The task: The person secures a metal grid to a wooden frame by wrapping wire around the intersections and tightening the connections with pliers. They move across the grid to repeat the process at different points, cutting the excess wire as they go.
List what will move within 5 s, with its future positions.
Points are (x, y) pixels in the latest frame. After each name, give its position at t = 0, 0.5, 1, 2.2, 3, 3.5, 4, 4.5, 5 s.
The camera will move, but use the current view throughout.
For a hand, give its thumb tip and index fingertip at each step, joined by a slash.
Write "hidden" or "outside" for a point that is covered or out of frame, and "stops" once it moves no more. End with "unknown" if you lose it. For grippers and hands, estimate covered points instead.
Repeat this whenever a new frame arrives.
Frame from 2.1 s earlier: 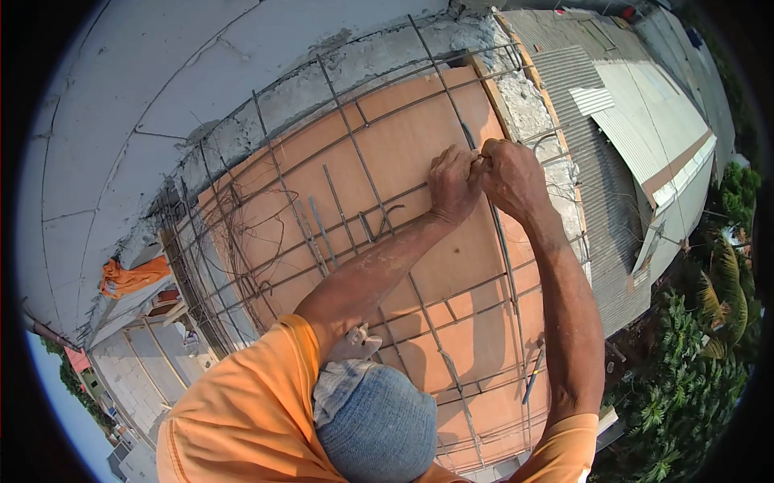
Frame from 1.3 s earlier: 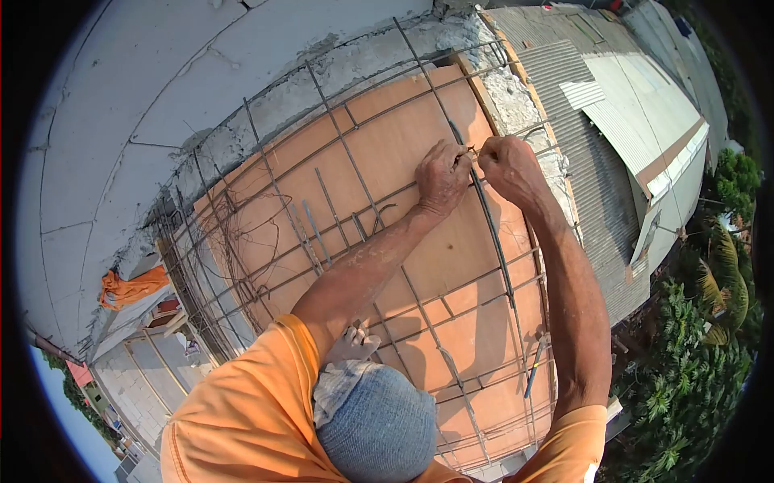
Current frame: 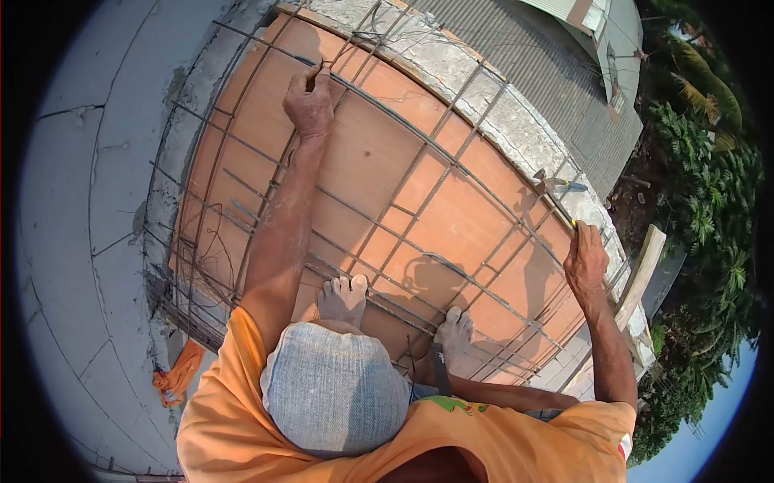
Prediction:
blue-handled pincer pliers: (560, 197) (504, 159) (344, 67) (350, 54) (358, 72) (363, 69) (366, 54) (353, 70) (347, 81)
thin tie wire: (342, 75) (363, 57) (363, 57) hidden hidden hidden hidden hidden hidden
left hand: (322, 67)/(317, 66) (438, 188)/(441, 144) (359, 79)/(372, 80) (366, 54)/(380, 53) (307, 56)/(383, 39) (333, 40)/(347, 56) (328, 35)/(338, 43) (330, 40)/(338, 55) (342, 44)/(348, 57)
right hand: (576, 230)/(578, 221) (594, 198)/(587, 168) (375, 24)/(368, 19) (368, 25)/(367, 20) (402, 71)/(403, 78) (411, 37)/(426, 38) (420, 32)/(442, 35) (432, 28)/(467, 26) (374, 118)/(389, 42)

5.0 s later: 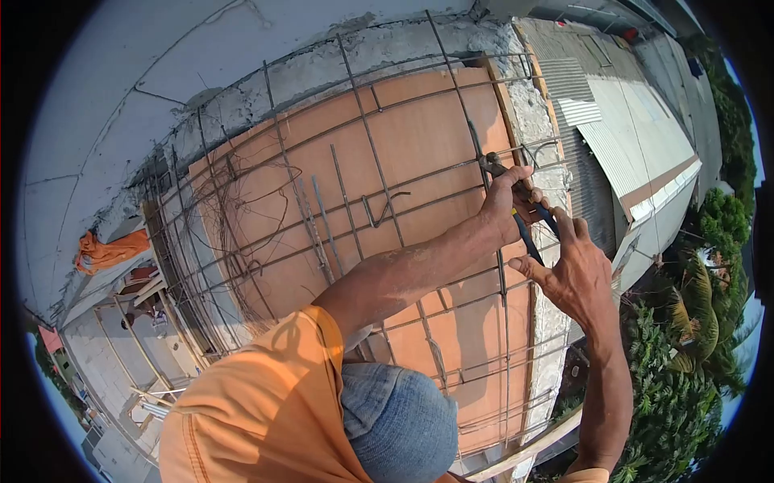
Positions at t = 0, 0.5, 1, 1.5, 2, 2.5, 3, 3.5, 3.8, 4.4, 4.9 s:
blue-handled pincer pliers: (521, 206) (526, 202) (534, 194) (533, 193) (541, 187) (535, 190) (546, 177) (541, 182) stops
left hand: (527, 163)/(526, 180) (505, 152)/(522, 182) (523, 149)/(524, 170) (506, 137)/(528, 156) (506, 137)/(519, 159) (508, 135)/(515, 162) (496, 137)/(525, 153) (512, 134)/(521, 155) (518, 138)/(523, 156) (498, 131)/(520, 147) (509, 135)/(514, 157)
right hand: (525, 259)/(564, 207) (544, 246)/(546, 248) (557, 241)/(570, 187) (558, 216)/(565, 236) (574, 205)/(581, 180) (555, 229)/(562, 208) (592, 191)/(589, 178) (570, 205)/(580, 212) (573, 193)/(566, 158) (554, 207)/(564, 220) (560, 268)/(567, 231)

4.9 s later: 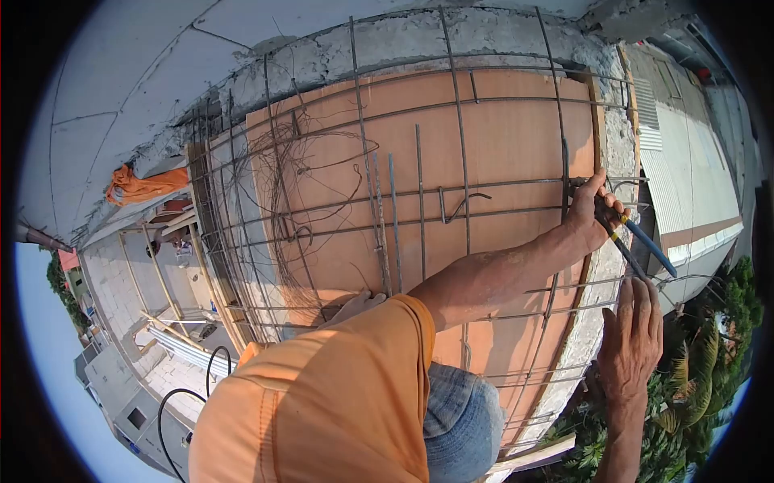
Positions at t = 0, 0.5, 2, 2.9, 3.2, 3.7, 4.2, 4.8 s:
blue-handled pincer pliers: (618, 228) (620, 223) (615, 235) (619, 234) (632, 268) (654, 395) (596, 445) (561, 469)
thin tie wire: hidden hidden hidden hidden hidden (596, 434) (610, 434) (572, 456)
left hand: (598, 164)/(599, 189) (588, 159)/(601, 186) (599, 167)/(611, 189) (602, 165)/(612, 186) (641, 193)/(641, 221) (681, 381)/(681, 372) (631, 434)/(622, 433) (584, 459)/(584, 453)
right hand: (612, 314)/(630, 283) (660, 250)/(663, 227) (630, 270)/(631, 278) (633, 275)/(629, 282) (638, 312)/(632, 293) (626, 411)/(649, 394) (572, 442)/(584, 446) (553, 468)/(555, 466)

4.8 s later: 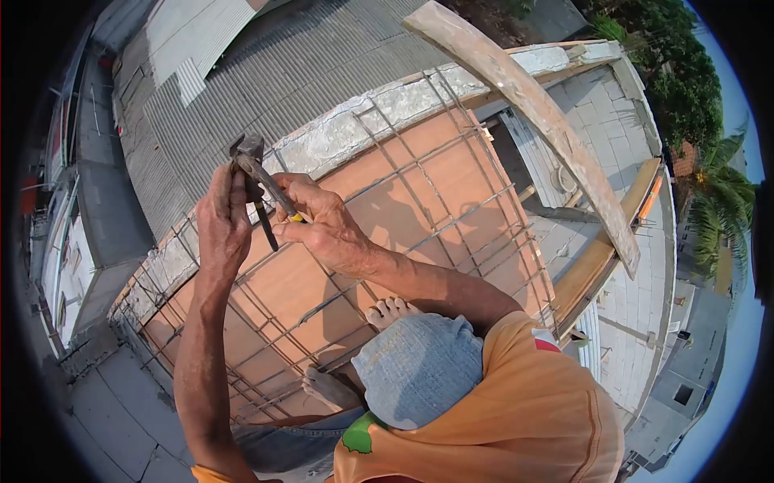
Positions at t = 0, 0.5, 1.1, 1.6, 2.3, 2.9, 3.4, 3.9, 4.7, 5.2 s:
blue-handled pincer pliers: (272, 204) (371, 158) (534, 135) (501, 277) (492, 278) stops
thin tie wire: (250, 203) (290, 220) (211, 246) (111, 200) (395, 187) (334, 179) (273, 214) (339, 200) (442, 220) (453, 192)
left hand: (241, 171)/(245, 169) (274, 192)/(285, 201) (192, 219)/(198, 220) (89, 148)/(97, 138) (380, 124)/(382, 106) (286, 129)/(299, 125) (99, 144)/(121, 108) (229, 120)/(253, 103) (438, 202)/(440, 213) (412, 177)/(406, 172)
right hand: (277, 227)/(278, 219) (370, 170)/(373, 166) (542, 137)/(542, 140) (489, 280)/(498, 269) (378, 221)/(382, 198) (360, 218)/(353, 199) (298, 237)/(317, 232) (361, 236)/(374, 237) (454, 233)/(451, 227) (523, 210)/(521, 201)

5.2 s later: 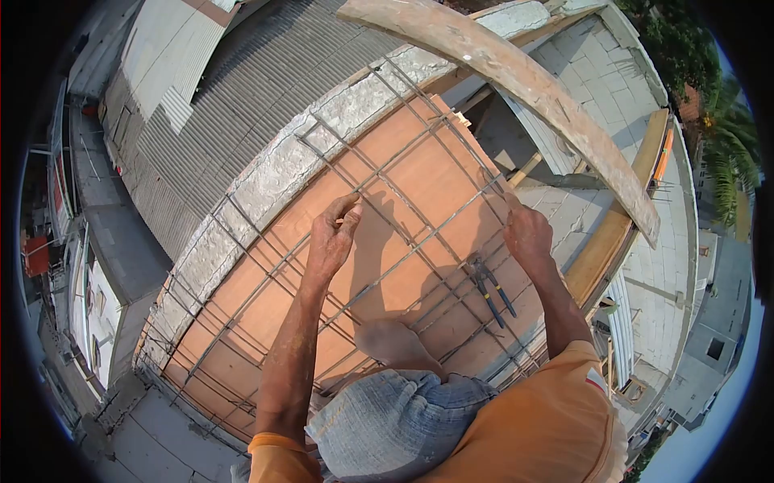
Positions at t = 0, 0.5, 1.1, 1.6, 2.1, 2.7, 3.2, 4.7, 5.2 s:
blue-handled pincer pliers: (489, 289) (489, 289) (489, 289) (489, 289) (489, 289) (489, 289) (489, 289) (494, 271) (474, 127)
thin tie wire: (417, 208) (433, 127) (434, 130) (431, 124) (424, 132) (427, 130) (430, 119) (431, 128) (430, 125)
left hand: (361, 203)/(359, 194) (400, 128)/(397, 121) (411, 126)/(416, 132) (421, 125)/(419, 117) (417, 133)/(420, 128) stops
right hand: (511, 212)/(507, 200) (469, 141)/(469, 137) (457, 140)/(460, 140) (436, 133)/(442, 124) (431, 131)/(430, 138) (427, 128)/(427, 130) (440, 105)/(438, 106) (485, 270)/(489, 262) (496, 143)/(491, 133)

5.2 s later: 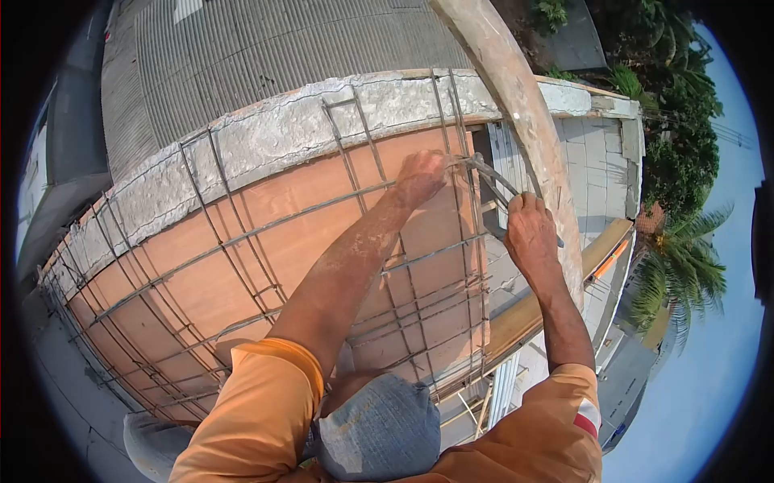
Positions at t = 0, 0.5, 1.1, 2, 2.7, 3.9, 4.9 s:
blue-handled pincer pliers: (508, 197) (501, 194) (498, 196) (478, 221) (470, 222) (468, 219) (494, 214)
left hand: (448, 165)/(451, 158) (447, 163)/(451, 157) (443, 164)/(446, 160) (478, 179)/(468, 200) (479, 181)/(475, 185) (480, 186)/(481, 190) (492, 177)/(493, 183)
right hand: (517, 220)/(518, 209) (505, 205)/(510, 182) (501, 210)/(504, 201) (480, 231)/(479, 222) (454, 263)/(487, 227) (451, 268)/(479, 246) (509, 252)/(517, 236)

